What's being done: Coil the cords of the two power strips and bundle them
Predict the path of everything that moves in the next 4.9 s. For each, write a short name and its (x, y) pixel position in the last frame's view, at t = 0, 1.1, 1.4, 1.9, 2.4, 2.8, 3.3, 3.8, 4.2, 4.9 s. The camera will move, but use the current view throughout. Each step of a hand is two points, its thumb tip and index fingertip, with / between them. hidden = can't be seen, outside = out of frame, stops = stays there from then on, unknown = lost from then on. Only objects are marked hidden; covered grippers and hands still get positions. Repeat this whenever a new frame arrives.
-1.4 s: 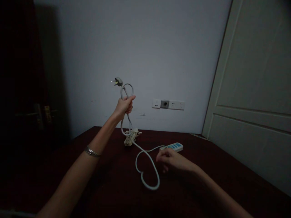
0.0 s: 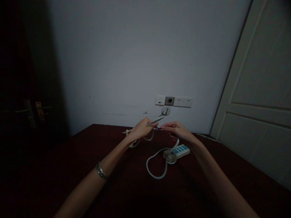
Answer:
white and blue power strip with grey cord: (176, 153) (172, 150) (174, 146) (176, 148) (173, 149) (176, 146) (175, 146) (172, 147) stops
left hand: (159, 124)/(155, 130) (158, 137)/(160, 130) (162, 143)/(162, 141) (157, 125)/(158, 135) (153, 120)/(153, 129) (142, 113)/(146, 120) (141, 111)/(145, 119) (158, 130)/(157, 132) (160, 131)/(158, 139) (154, 134)/(156, 145)
right hand: (161, 127)/(161, 131) (155, 123)/(158, 123) (169, 121)/(171, 118) (173, 115)/(171, 119) (163, 118)/(162, 115) (160, 119)/(160, 118) (151, 123)/(153, 114) (158, 125)/(159, 113) (164, 115)/(162, 116) (160, 123)/(155, 130)

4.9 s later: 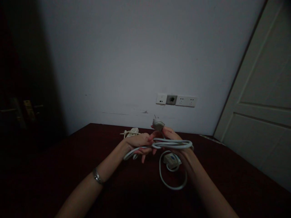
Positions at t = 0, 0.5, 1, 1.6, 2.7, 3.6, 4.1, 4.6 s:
white and blue power strip with grey cord: (174, 160) (174, 160) (176, 160) (178, 159) (178, 159) (180, 160) (178, 160) (180, 156)
left hand: (154, 141)/(156, 153) (163, 142)/(161, 146) (164, 141)/(171, 142) (171, 148)/(172, 153) (167, 145)/(168, 148) (170, 146)/(181, 171) (165, 137)/(166, 146) (158, 129)/(156, 137)
right hand: (161, 128)/(155, 136) (165, 118)/(164, 125) unknown

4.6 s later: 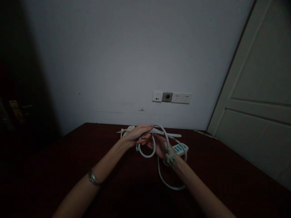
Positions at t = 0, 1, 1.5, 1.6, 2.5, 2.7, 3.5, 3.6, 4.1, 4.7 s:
white and blue power strip with grey cord: (176, 151) (172, 153) (170, 155) (171, 154) (174, 150) stops
left hand: (154, 126)/(153, 134) (156, 129)/(155, 134) (149, 122)/(147, 135) (149, 122)/(148, 135) (155, 128)/(156, 130) (159, 132)/(159, 137) (152, 127)/(154, 125) (151, 126)/(154, 125) (154, 123)/(156, 133) (150, 122)/(151, 121)
right hand: (152, 134)/(145, 137) (153, 151)/(153, 154) (154, 130)/(148, 127) (156, 120)/(147, 120) (162, 119)/(160, 113) (162, 120)/(159, 113) (162, 116)/(157, 115) (163, 116)/(157, 115) (160, 117)/(156, 115) (153, 121)/(151, 118)

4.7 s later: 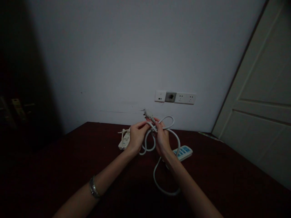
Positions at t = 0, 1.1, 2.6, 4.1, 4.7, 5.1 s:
left hand: (152, 123)/(153, 122) (154, 128)/(157, 122) (149, 125)/(148, 128) (150, 126)/(147, 132) stops
right hand: (155, 122)/(153, 118) (161, 120)/(161, 115) (152, 125)/(152, 121) (155, 125)/(154, 123) stops

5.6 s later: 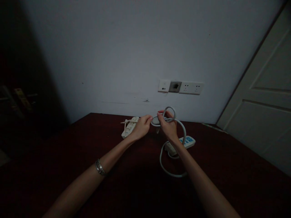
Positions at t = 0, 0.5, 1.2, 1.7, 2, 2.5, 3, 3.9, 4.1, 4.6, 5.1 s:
white and blue power strip with grey cord: (182, 144) (182, 143) (183, 144) (178, 145) (178, 146) (179, 146) (178, 146) (177, 146) (177, 146) (177, 146) (179, 146)
left hand: (153, 118)/(153, 123) (154, 120)/(156, 123) (155, 124)/(159, 123) (147, 120)/(150, 122) (152, 121)/(155, 124) (155, 126)/(157, 128) (155, 129)/(157, 131) (153, 126)/(155, 128) (154, 128)/(156, 129) (159, 124)/(159, 118) (162, 128)/(161, 113)
right hand: (159, 114)/(158, 114) (160, 114)/(159, 113) (161, 113)/(160, 115) (152, 124)/(156, 134) (154, 126)/(152, 121) (159, 128)/(153, 125) (158, 130)/(154, 131) (155, 126)/(151, 126) (156, 126)/(153, 128) (157, 120)/(154, 120) (159, 119)/(155, 115)

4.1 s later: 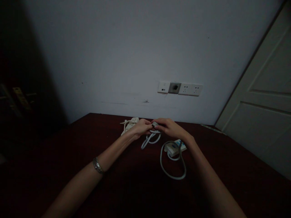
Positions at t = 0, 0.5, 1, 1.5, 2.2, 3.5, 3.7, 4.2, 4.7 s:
white and blue power strip with grey cord: (176, 147) (177, 147) (179, 147) (181, 147) (180, 148) (180, 147) (179, 147) (180, 149) (184, 153)
left hand: (154, 129)/(156, 129) (159, 125)/(158, 119) (162, 129)/(161, 114) (163, 127)/(162, 110) (159, 117)/(159, 111) (161, 131)/(159, 129) (158, 135)/(159, 130) (154, 135)/(161, 130) (152, 140)/(157, 135)
right hand: (155, 127)/(153, 128) (157, 121)/(154, 120) (159, 120)/(155, 116) (165, 117)/(159, 113) (163, 111)/(158, 111) (154, 115)/(157, 114) (153, 119)/(158, 116) (157, 133)/(156, 128) (151, 145)/(153, 136)

